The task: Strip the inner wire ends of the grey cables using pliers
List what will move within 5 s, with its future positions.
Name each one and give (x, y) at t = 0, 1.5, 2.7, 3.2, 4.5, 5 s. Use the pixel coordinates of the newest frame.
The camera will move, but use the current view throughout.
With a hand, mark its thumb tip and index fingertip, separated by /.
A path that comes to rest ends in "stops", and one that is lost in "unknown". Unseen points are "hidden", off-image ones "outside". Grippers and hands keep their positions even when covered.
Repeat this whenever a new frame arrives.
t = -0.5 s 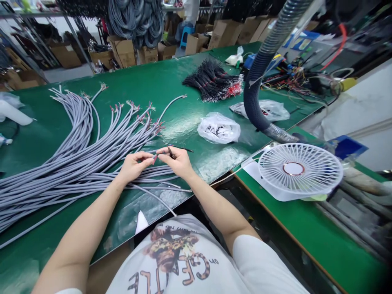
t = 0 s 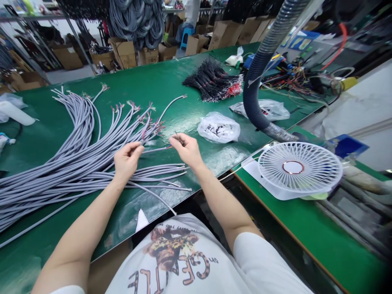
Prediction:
small black pliers: (179, 140) hidden (194, 146) stops
thin metal pick tool: hidden (187, 139) hidden (198, 157) hidden (179, 157)
left hand: (145, 149)/(144, 144) (113, 179)/(142, 191) (165, 171)/(164, 172) (167, 162)/(169, 159) (173, 159)/(175, 155) (172, 158)/(174, 153)
right hand: (170, 140)/(169, 143) (185, 148)/(183, 146) (198, 146)/(199, 150) (203, 162)/(197, 162) (181, 179)/(171, 177) (185, 165)/(178, 159)

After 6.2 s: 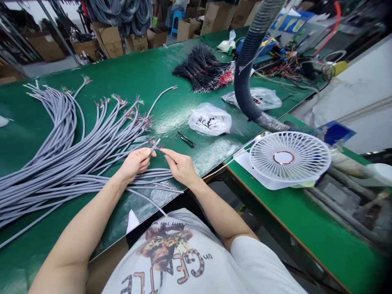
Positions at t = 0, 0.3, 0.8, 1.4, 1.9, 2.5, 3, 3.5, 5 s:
grey cable with red inner wires: (148, 154) (148, 153) (147, 153) (147, 153) (151, 158) (151, 161) (144, 150) (155, 158) (155, 160)
thin metal pick tool: (159, 149) (159, 149) (159, 149) (159, 149) hidden hidden hidden (175, 157) hidden
left hand: (154, 149)/(155, 156) (153, 150)/(155, 156) (153, 149)/(154, 156) (152, 149)/(154, 156) (157, 153)/(157, 160) (156, 156)/(157, 167) (152, 142)/(153, 153) (160, 158)/(164, 157) (159, 162)/(161, 158)
right hand: (166, 157)/(159, 151) (167, 156)/(158, 150) (166, 156)/(158, 150) (165, 156)/(157, 151) (164, 154)/(158, 155) (161, 154)/(161, 160) (156, 181)/(153, 187) (181, 159)/(176, 159) (170, 166)/(169, 163)

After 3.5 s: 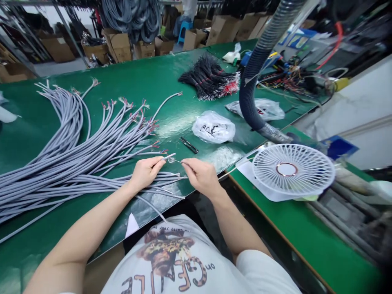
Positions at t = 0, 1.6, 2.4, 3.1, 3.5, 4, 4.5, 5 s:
grey cable with red inner wires: (159, 162) (159, 164) (159, 164) (160, 165) (160, 166) (152, 158) stops
thin metal pick tool: (179, 162) hidden (176, 164) (176, 165) (174, 162) (171, 159) (164, 156) (163, 155)
left hand: (164, 162)/(167, 161) (163, 166)/(165, 162) (164, 165)/(165, 161) (165, 166)/(165, 162) (166, 167)/(163, 165) (157, 156)/(158, 161) (156, 152)/(155, 163) (156, 153)/(156, 164)
right hand: (185, 165)/(179, 164) (174, 171)/(172, 168) (181, 168)/(174, 166) (180, 168)/(174, 169) (175, 166)/(173, 172) (179, 164)/(170, 163) (169, 161)/(162, 158) (168, 158)/(161, 155)

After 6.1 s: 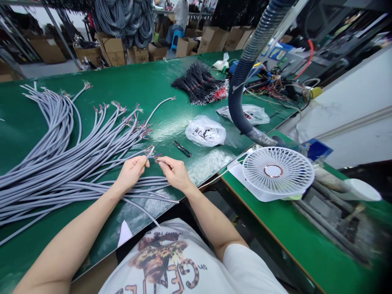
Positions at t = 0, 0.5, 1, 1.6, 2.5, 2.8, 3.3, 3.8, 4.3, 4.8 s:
grey cable with red inner wires: (142, 161) (147, 163) (154, 170) (155, 172) (155, 172) (153, 169) stops
thin metal pick tool: (156, 159) (164, 164) (173, 169) (172, 170) hidden hidden (171, 167) hidden hidden hidden
left hand: (148, 156)/(147, 167) (152, 163)/(155, 168) (159, 173)/(160, 168) (160, 174)/(161, 170) (157, 174)/(163, 172) (157, 171)/(161, 169) (156, 169)/(159, 166) (156, 169)/(159, 167) stops
right hand: (160, 163)/(154, 163) (184, 163)/(174, 164) (177, 171)/(173, 172) (176, 171)/(174, 173) (171, 174)/(171, 175) (171, 171)/(170, 173) (175, 169)/(171, 171) (172, 168)/(169, 172) (169, 170)/(170, 172) (169, 171)/(169, 173)

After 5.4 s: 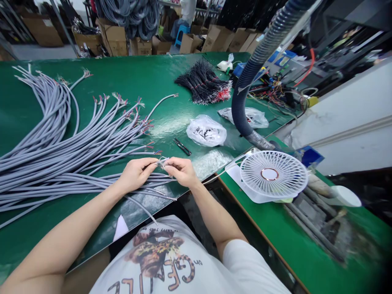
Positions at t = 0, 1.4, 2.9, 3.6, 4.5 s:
grey cable with red inner wires: (153, 164) (145, 157) (143, 170) (139, 158) (144, 155)
left hand: (157, 165)/(161, 163) (148, 157)/(149, 139) (153, 170)/(152, 142) (144, 154)/(141, 134) (149, 155)/(152, 151)
right hand: (163, 168)/(163, 170) (163, 163)/(171, 159) (154, 168)/(157, 171) (145, 160)/(143, 142) (160, 148)/(155, 152)

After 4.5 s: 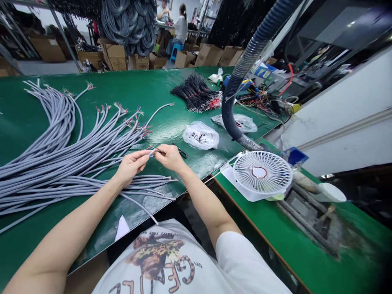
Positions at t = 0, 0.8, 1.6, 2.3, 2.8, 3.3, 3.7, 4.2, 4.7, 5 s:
small black pliers: (181, 153) (178, 148) (162, 161) (162, 159) (161, 159) (164, 153) (163, 163) (168, 158) (175, 158) (164, 166)
grey cable with red inner wires: (145, 158) (143, 158) (144, 161) (144, 160) (144, 161) (143, 161) (146, 163) (152, 171) (149, 163) (150, 167)
left hand: (150, 157)/(152, 153) (149, 156)/(150, 158) (151, 155)/(149, 166) (151, 155)/(148, 166) (151, 155)/(148, 167) (151, 155)/(148, 166) (154, 157)/(149, 169) (159, 167)/(155, 177) (156, 159)/(156, 165) (157, 163)/(154, 175)
right hand: (159, 151)/(155, 155) (180, 152)/(178, 147) (159, 166)/(157, 169) (159, 163)/(159, 166) (158, 164)/(158, 167) (163, 152)/(161, 155) (161, 161)/(155, 160) (163, 165)/(162, 167) (166, 160)/(161, 159) (165, 166)/(157, 168)

